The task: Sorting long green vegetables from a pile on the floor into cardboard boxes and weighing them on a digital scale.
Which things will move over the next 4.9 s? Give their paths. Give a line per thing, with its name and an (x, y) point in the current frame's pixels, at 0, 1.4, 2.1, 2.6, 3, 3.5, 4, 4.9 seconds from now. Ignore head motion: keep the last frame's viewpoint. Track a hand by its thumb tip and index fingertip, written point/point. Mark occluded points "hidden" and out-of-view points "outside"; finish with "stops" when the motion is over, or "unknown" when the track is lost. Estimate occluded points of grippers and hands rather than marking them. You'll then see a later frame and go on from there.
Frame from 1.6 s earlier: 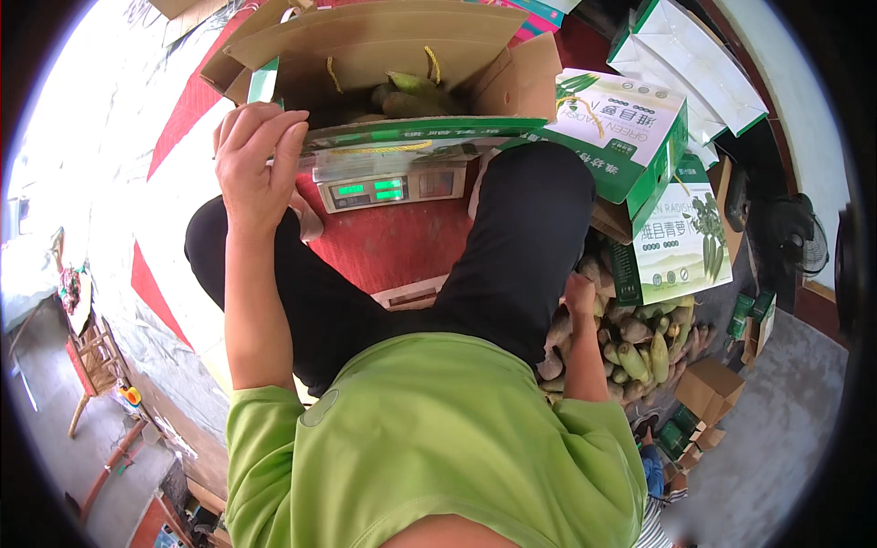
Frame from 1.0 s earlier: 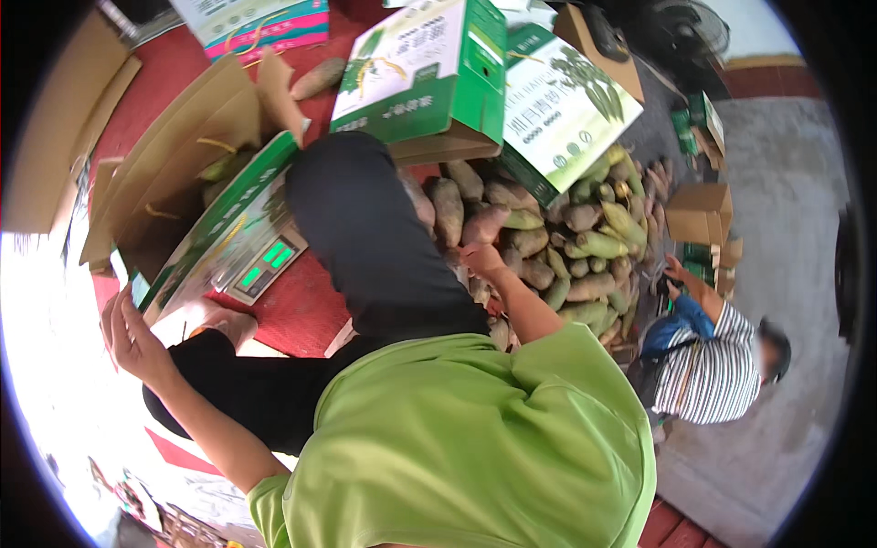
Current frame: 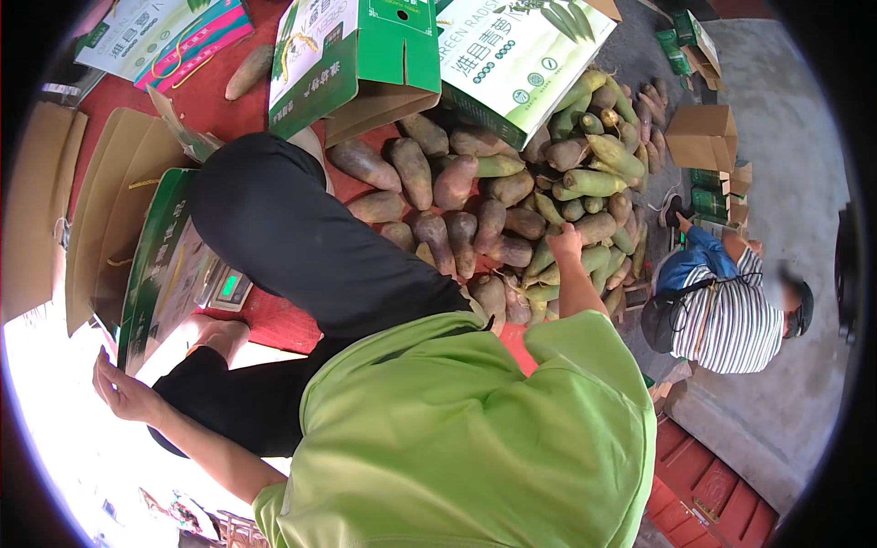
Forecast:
green and white cardboard gift box: (134, 240) (134, 240) (134, 240) (134, 240) (134, 240) (134, 240) (132, 242) (111, 275)
plump brownish radish: hidden (491, 188) (113, 246) (157, 238) (157, 238) (157, 238) (157, 238) hidden
left hand: (102, 361)/(100, 349) (118, 351)/(114, 342) (130, 345)/(125, 343) (108, 368)/(104, 361) (98, 377)/(92, 370) (104, 330)/(85, 337) (119, 297)/(94, 296) (127, 333)/(132, 333)
right hand: (549, 237)/(563, 223) (506, 211)/(488, 200) (99, 244)/(106, 201) (271, 49)/(276, 42) (234, 59)/(242, 54) (177, 109)/(209, 91) (175, 103)/(201, 77) (87, 151)/(86, 146)

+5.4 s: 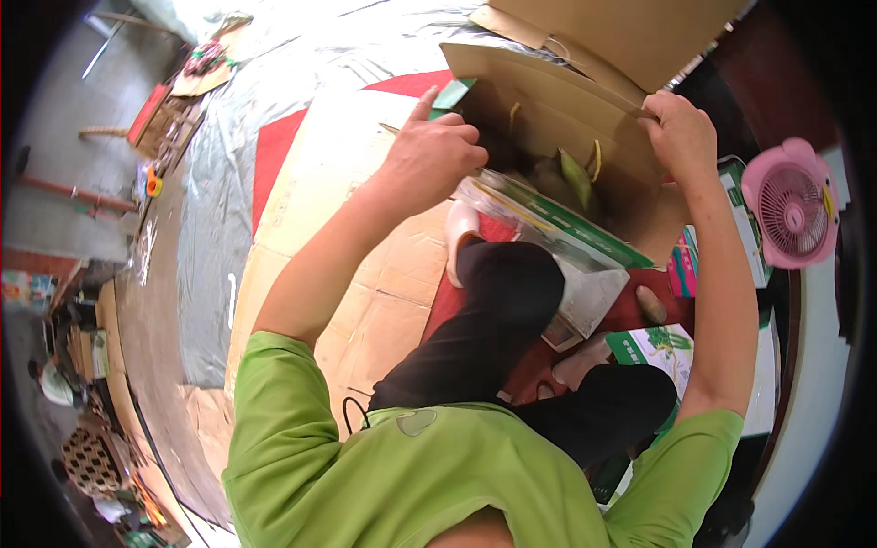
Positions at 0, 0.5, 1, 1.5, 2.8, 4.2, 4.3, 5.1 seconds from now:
green and white cardboard gift box: (548, 162) (297, 241) (270, 374) hidden hidden hidden hidden hidden
green and white cardboard gift box: (655, 359) (655, 359) (655, 359) (655, 359) (671, 392) (740, 300) (736, 294) (623, 269)
left hand: (470, 163)/(466, 166) (233, 290)/(239, 292) (209, 371)/(210, 363) (344, 243)/(352, 231) (577, 286)/(584, 281) (620, 279)/(641, 261) (624, 279)/(646, 260) (590, 269)/(597, 266)
right hand: (646, 120)/(650, 115) (359, 195)/(365, 191) (285, 336)/(298, 327) (620, 265)/(618, 249) (662, 423)/(662, 422) (790, 351)/(783, 350) (786, 340)/(779, 339) (673, 312)/(669, 315)

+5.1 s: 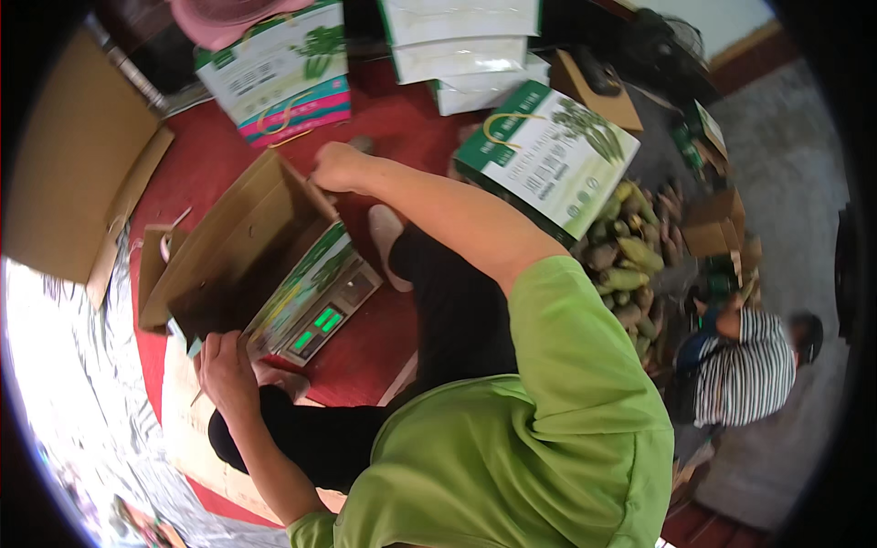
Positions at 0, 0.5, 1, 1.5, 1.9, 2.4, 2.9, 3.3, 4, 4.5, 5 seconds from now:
long green radish: hidden (592, 328) (592, 328) (592, 328) (592, 328) (592, 328) (582, 313) (506, 246) hidden hidden hidden
left hand: (238, 342)/(235, 333) (237, 326)/(222, 309) (231, 312)/(215, 297) (219, 325)/(203, 310) (237, 329)/(218, 311) (246, 335)/(228, 318) (254, 339)/(244, 331) (255, 347)/(252, 333) (251, 344)/(247, 328) (241, 334)/(236, 325) (235, 330)/(228, 322)
right hand: (315, 178)/(325, 176) (472, 215)/(468, 215) (536, 322)/(534, 325) (582, 331)/(582, 331) (584, 359)/(580, 355) (582, 363)/(580, 357) (594, 342)/(600, 322) (559, 244)/(560, 216) (268, 282)/(260, 275) (283, 203)/(266, 173) (591, 223)/(590, 219)

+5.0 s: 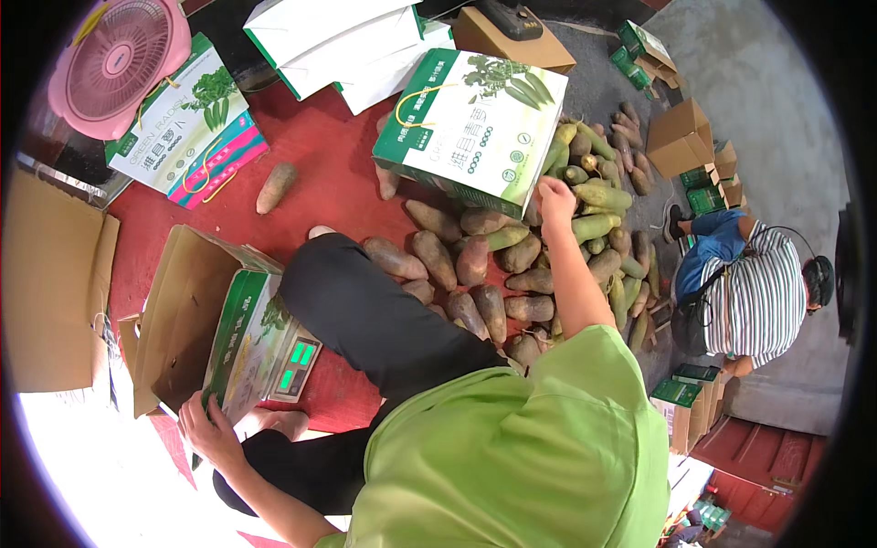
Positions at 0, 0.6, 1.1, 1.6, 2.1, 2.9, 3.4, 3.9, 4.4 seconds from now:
white and green radish gift box: (476, 126) (476, 126) (478, 124) (482, 121) (498, 107) outside outside outside outside
right hand: (536, 182)/(534, 178) (516, 213)/(520, 214) (526, 179)/(542, 177) (528, 186)/(538, 170) (562, 198)/(531, 189) outside outside (378, 34)/(380, 33) (455, 289)/(453, 286)

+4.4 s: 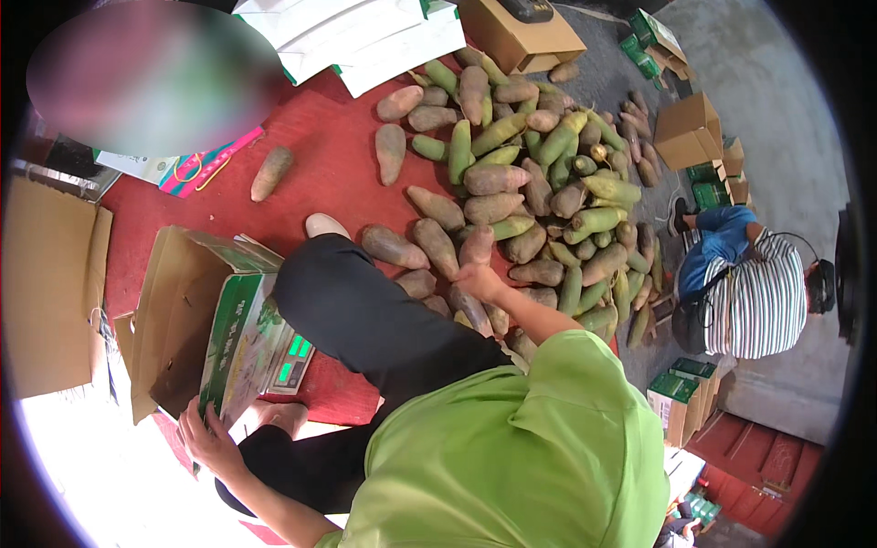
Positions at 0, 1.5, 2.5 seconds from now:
tapered brownish radish: (436, 247) (445, 235) (324, 152)
left hand: (206, 407)/(197, 399) (221, 413)/(208, 407) (231, 417)/(217, 406)
right hand: (458, 281)/(456, 278) (441, 260)/(456, 240) (352, 182)/(345, 133)

